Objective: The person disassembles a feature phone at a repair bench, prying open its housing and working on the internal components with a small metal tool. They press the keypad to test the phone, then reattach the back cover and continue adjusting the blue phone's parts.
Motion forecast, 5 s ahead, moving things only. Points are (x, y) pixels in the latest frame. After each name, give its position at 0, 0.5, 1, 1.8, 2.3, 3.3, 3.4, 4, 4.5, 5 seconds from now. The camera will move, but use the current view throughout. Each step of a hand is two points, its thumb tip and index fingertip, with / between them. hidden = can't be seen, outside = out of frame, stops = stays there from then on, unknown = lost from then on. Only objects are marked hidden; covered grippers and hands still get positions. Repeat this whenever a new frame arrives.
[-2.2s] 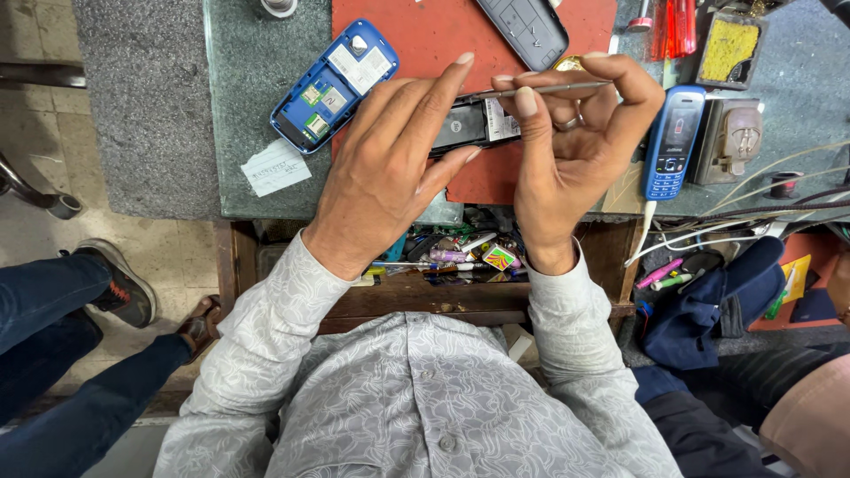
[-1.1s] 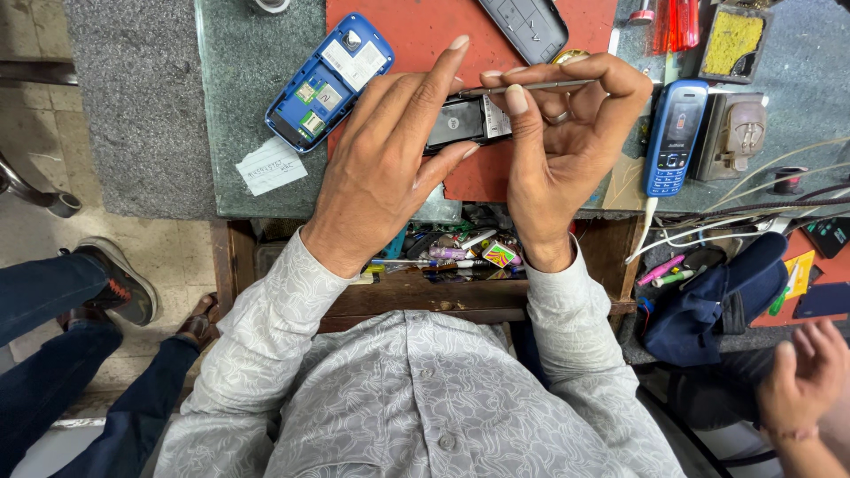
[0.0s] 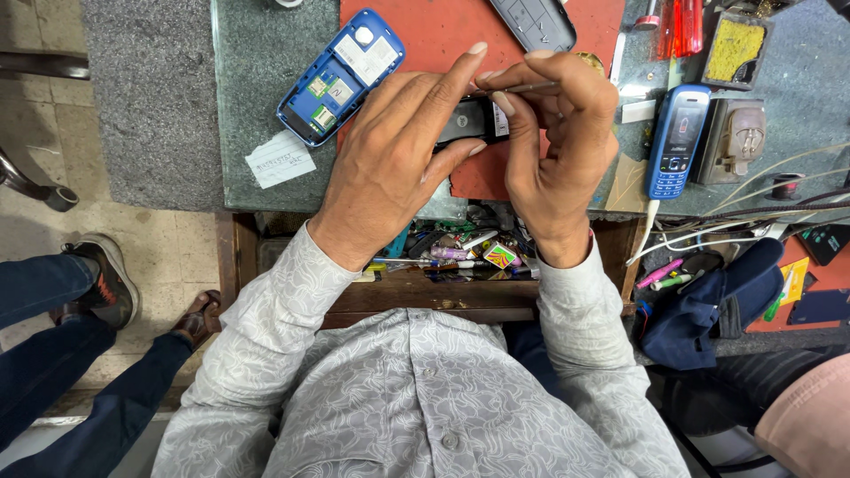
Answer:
black feature phone with open back: (465, 121) (465, 120) (465, 119) (466, 121) (466, 123) (466, 126) (466, 127) (484, 115) (478, 113) (489, 118)
thin metal screwdriver: (523, 89) (502, 86) (482, 86) (479, 93) (478, 95) hidden hidden (637, 35) (625, 48) (608, 115)
left hand: (479, 151)/(472, 51) (475, 151)/(466, 54) (474, 150)/(466, 53) (475, 152)/(474, 51) (476, 155)/(476, 56) (474, 157)/(477, 57) (474, 158)/(477, 56) (484, 151)/(493, 65) (481, 145)/(481, 59) (498, 130)/(495, 83)
right hand: (505, 92)/(541, 57) (502, 81)/(506, 54) (496, 78)/(498, 49) (505, 78)/(501, 75) (507, 84)/(504, 80) (501, 90)/(499, 92) (495, 85)/(499, 85) (644, 19)/(669, 20) (622, 40)/(649, 40) (604, 106)/(637, 104)

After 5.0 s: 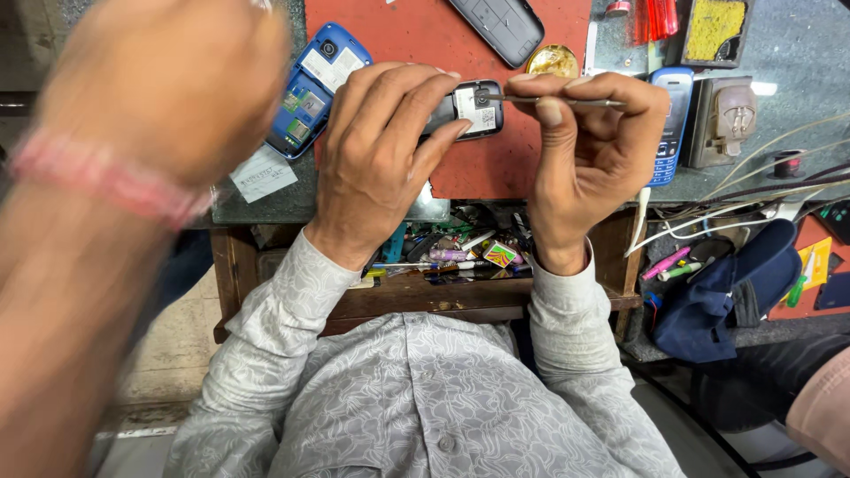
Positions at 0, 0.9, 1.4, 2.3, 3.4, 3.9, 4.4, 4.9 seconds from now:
thin metal screwdriver: (556, 101) (596, 86) (571, 85) (567, 73) (547, 41) (541, 46) (538, 50) (535, 63)
left hand: (456, 126)/(443, 79) (409, 105)/(403, 84) (438, 105)/(442, 89) (433, 96)/(441, 70) (439, 103)/(449, 82) unknown
right hand: (552, 93)/(583, 87) (597, 80)/(626, 83) (572, 80)/(595, 77) (565, 68)/(586, 60) (542, 46)/outside (539, 50)/outside (537, 53)/(562, 3) (532, 57)/(544, 23)

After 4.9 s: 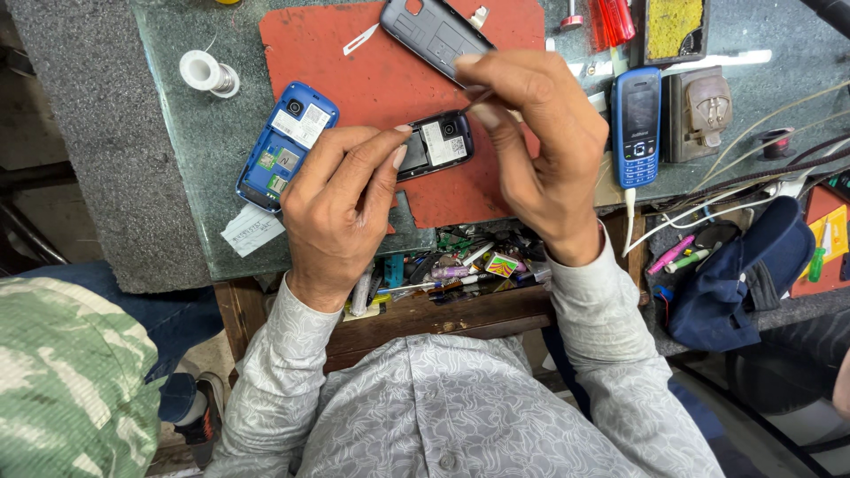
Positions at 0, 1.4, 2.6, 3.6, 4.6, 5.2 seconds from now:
thin metal screwdriver: (478, 102) (479, 105) (478, 107) hidden (454, 149) (524, 147)
left hand: (399, 152)/(401, 130) (401, 148)/(401, 133) (402, 149)/(401, 134) (402, 153)/(399, 138) (402, 161)/(394, 147) (418, 165)/(407, 137)
right hand: (477, 95)/(477, 68) (496, 99)/(489, 90) (495, 91)/(497, 92) (490, 98)/(486, 96) (471, 145)/(488, 136) (526, 137)/(556, 105)

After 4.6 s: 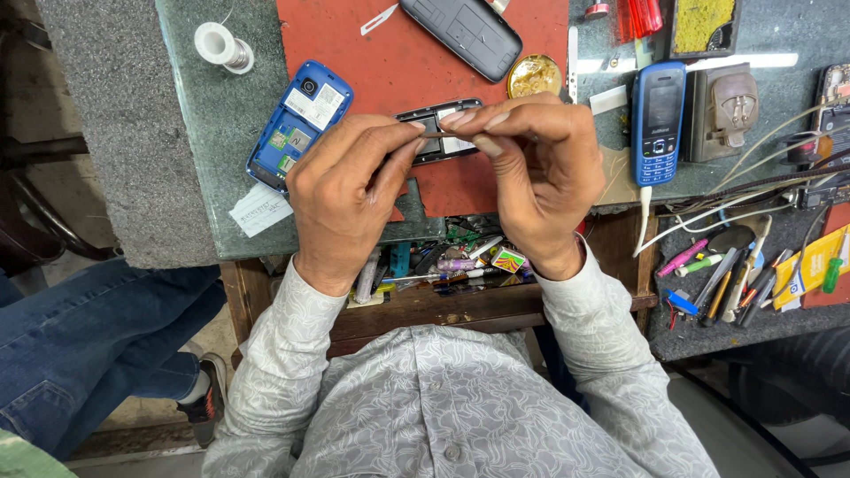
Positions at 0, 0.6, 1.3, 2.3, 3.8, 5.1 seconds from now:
thin metal screwdriver: (470, 134) (541, 135) (518, 147) (499, 151) (479, 157) (460, 170)
left hand: (416, 145)/(409, 130) (432, 149)/(423, 120) (428, 147)/(421, 123) (423, 148)/(417, 130) (417, 146)/(414, 131) (433, 173)/(419, 138)
right hand: (487, 131)/(506, 121) (543, 124)/(577, 92) (523, 136)/(538, 114) (507, 139)/(522, 131) (501, 149)/(500, 148) (514, 181)/(489, 157)

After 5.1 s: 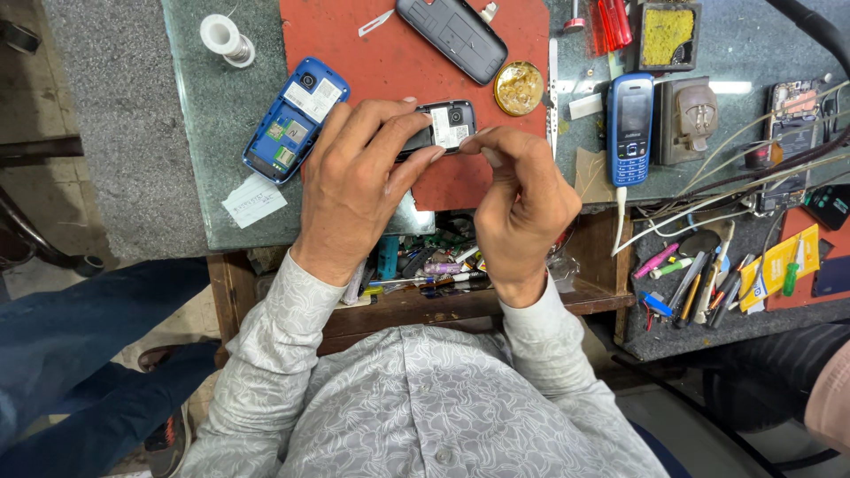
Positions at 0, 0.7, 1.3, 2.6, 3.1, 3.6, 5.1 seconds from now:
black feature phone with open back: (422, 130) (447, 156) (432, 163) (429, 128) stops
thin metal screwdriver: (460, 150) (599, 157) (583, 89) (514, 88) (518, 88) (531, 83) (487, 97)
left hand: (433, 155)/(421, 119) (460, 180)/(451, 123) (442, 175)/(415, 123) (439, 97)/(431, 75) (442, 103)/(440, 82) (447, 92)/(446, 58) (450, 120)/(451, 94)
right hand: (509, 163)/(488, 136) (608, 154)/(623, 160) (587, 91)/(602, 87) (528, 85)/(547, 85) (528, 78)/(552, 69) (536, 77)/(571, 42) (487, 91)/(492, 60)

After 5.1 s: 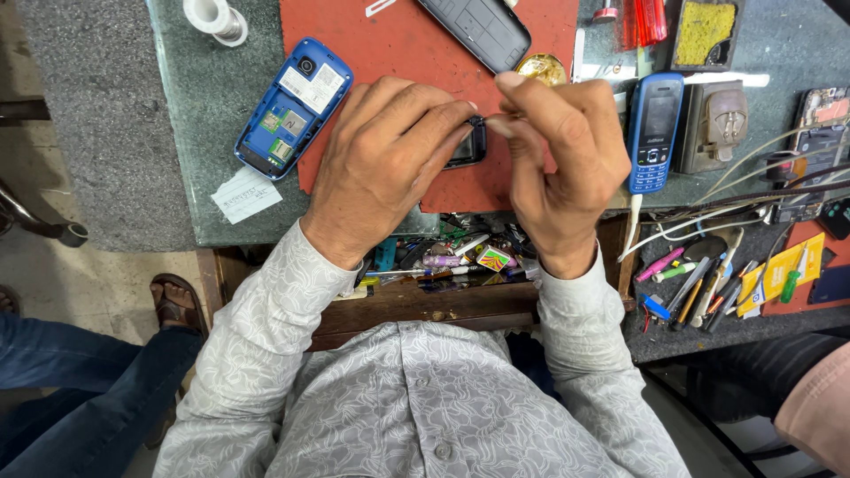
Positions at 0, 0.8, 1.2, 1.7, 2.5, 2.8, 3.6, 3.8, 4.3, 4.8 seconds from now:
black feature phone with open back: (441, 145) (441, 146) (439, 149) (437, 151) (426, 170) (418, 172) (425, 152) stops
thin metal screwdriver: (505, 118) (500, 118) (489, 124) (485, 130) (524, 153) (521, 74) (526, 116) stops
left hand: (462, 136)/(465, 109) (461, 137)/(464, 109) (459, 140)/(466, 111) (458, 140)/(461, 112) (452, 162)/(449, 138) (468, 212)/(458, 147) (440, 135)/(424, 110) (440, 131)/(430, 119) (437, 129)/(433, 118) (439, 127)/(437, 117)
right hand: (505, 109)/(515, 80) (509, 109)/(520, 94) (507, 113)/(523, 101) (507, 116)/(520, 114) (525, 145)/(549, 127) (524, 66)/(557, 58) (527, 110)/(581, 99) (526, 114)/(580, 100) (523, 115)/(576, 106) (528, 113)/(578, 110)

